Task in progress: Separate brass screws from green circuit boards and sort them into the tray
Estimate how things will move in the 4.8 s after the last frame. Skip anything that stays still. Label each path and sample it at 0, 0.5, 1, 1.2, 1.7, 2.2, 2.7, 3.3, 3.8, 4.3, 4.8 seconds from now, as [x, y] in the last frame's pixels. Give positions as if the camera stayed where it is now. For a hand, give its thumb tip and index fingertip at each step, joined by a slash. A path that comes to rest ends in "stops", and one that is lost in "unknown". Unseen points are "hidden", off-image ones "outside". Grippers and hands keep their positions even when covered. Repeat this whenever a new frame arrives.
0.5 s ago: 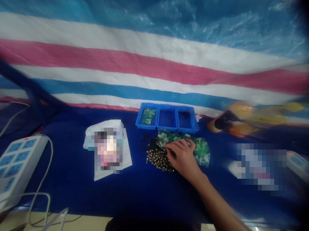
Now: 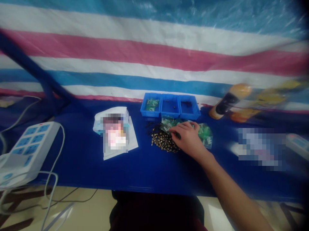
green circuit board in clear bag: [179, 127] [179, 127] [179, 127] [179, 127] [179, 127] [179, 127] [178, 127] [173, 126] [170, 126] stops
right hand: [175, 134]/[171, 134] [172, 137]/[170, 138] [177, 128]/[179, 135] [184, 120]/[185, 134] [195, 114]/[194, 123] [182, 131]/[181, 124] [185, 127]/[182, 124] [183, 126]/[180, 124] [173, 135]/[175, 122] [173, 133]/[175, 138] [173, 130]/[178, 137]

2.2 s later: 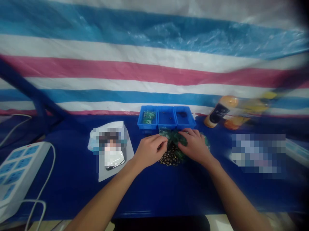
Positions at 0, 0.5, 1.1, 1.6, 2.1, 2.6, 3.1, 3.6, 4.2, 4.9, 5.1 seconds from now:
green circuit board in clear bag: [177, 138] [175, 137] [170, 138] [167, 138] stops
left hand: [164, 143]/[168, 143] [164, 144]/[168, 143] [165, 141]/[166, 130] [170, 144]/[169, 145] [170, 144]/[168, 142] [169, 142]/[164, 146] stops
right hand: [180, 141]/[178, 134] [182, 137]/[179, 134] [180, 137]/[178, 135] [171, 147]/[172, 134] [171, 144]/[174, 149] [171, 142]/[176, 148] [171, 143]/[175, 149] [173, 141]/[176, 149] [173, 141]/[177, 149] [173, 141]/[175, 141] [174, 141]/[176, 144]

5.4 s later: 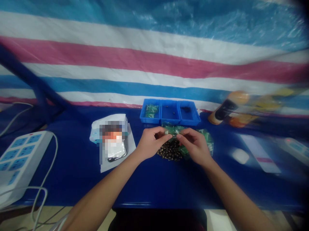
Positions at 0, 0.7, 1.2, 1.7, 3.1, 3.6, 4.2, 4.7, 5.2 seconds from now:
green circuit board in clear bag: [172, 132] [171, 130] [172, 133] [156, 113] [152, 108] stops
left hand: [171, 135]/[166, 139] [170, 134]/[168, 136] [172, 143]/[170, 134] [159, 117]/[155, 115] [158, 111]/[156, 115] [151, 109]/[150, 112] [163, 112]/[160, 112] [165, 130]/[167, 131] [167, 132]/[169, 132]
right hand: [178, 136]/[181, 139] [177, 134]/[179, 137] [176, 135]/[177, 140] [183, 130]/[180, 126] [178, 135]/[175, 133] [178, 135]/[176, 133] [177, 138]/[174, 133] [168, 136]/[168, 130] [168, 137]/[168, 128]

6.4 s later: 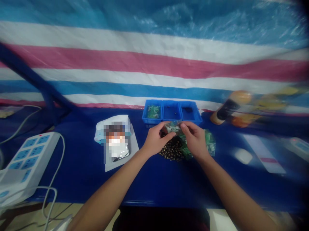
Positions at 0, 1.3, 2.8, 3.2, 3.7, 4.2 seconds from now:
left hand: [175, 134]/[172, 124] [174, 134]/[165, 134] [173, 131]/[170, 135] [172, 131]/[167, 135] [172, 131]/[166, 135] [172, 130]/[169, 133]
right hand: [182, 125]/[179, 126] [175, 132]/[173, 130] [174, 131]/[175, 134] [174, 131]/[174, 135] [174, 131]/[174, 134] [174, 132]/[174, 132]

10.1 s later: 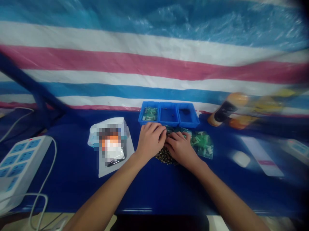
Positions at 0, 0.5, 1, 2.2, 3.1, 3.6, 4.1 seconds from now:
left hand: [165, 132]/[167, 130] [163, 131]/[165, 130] [165, 131]/[166, 132] [165, 130]/[168, 129] [163, 142]/[164, 143] [164, 139]/[164, 141] [167, 134]/[169, 135]
right hand: [167, 144]/[166, 144] [167, 143]/[167, 144] [170, 138]/[167, 139] [178, 129]/[178, 138] [169, 145]/[168, 143] [168, 143]/[167, 141] [171, 137]/[168, 136]

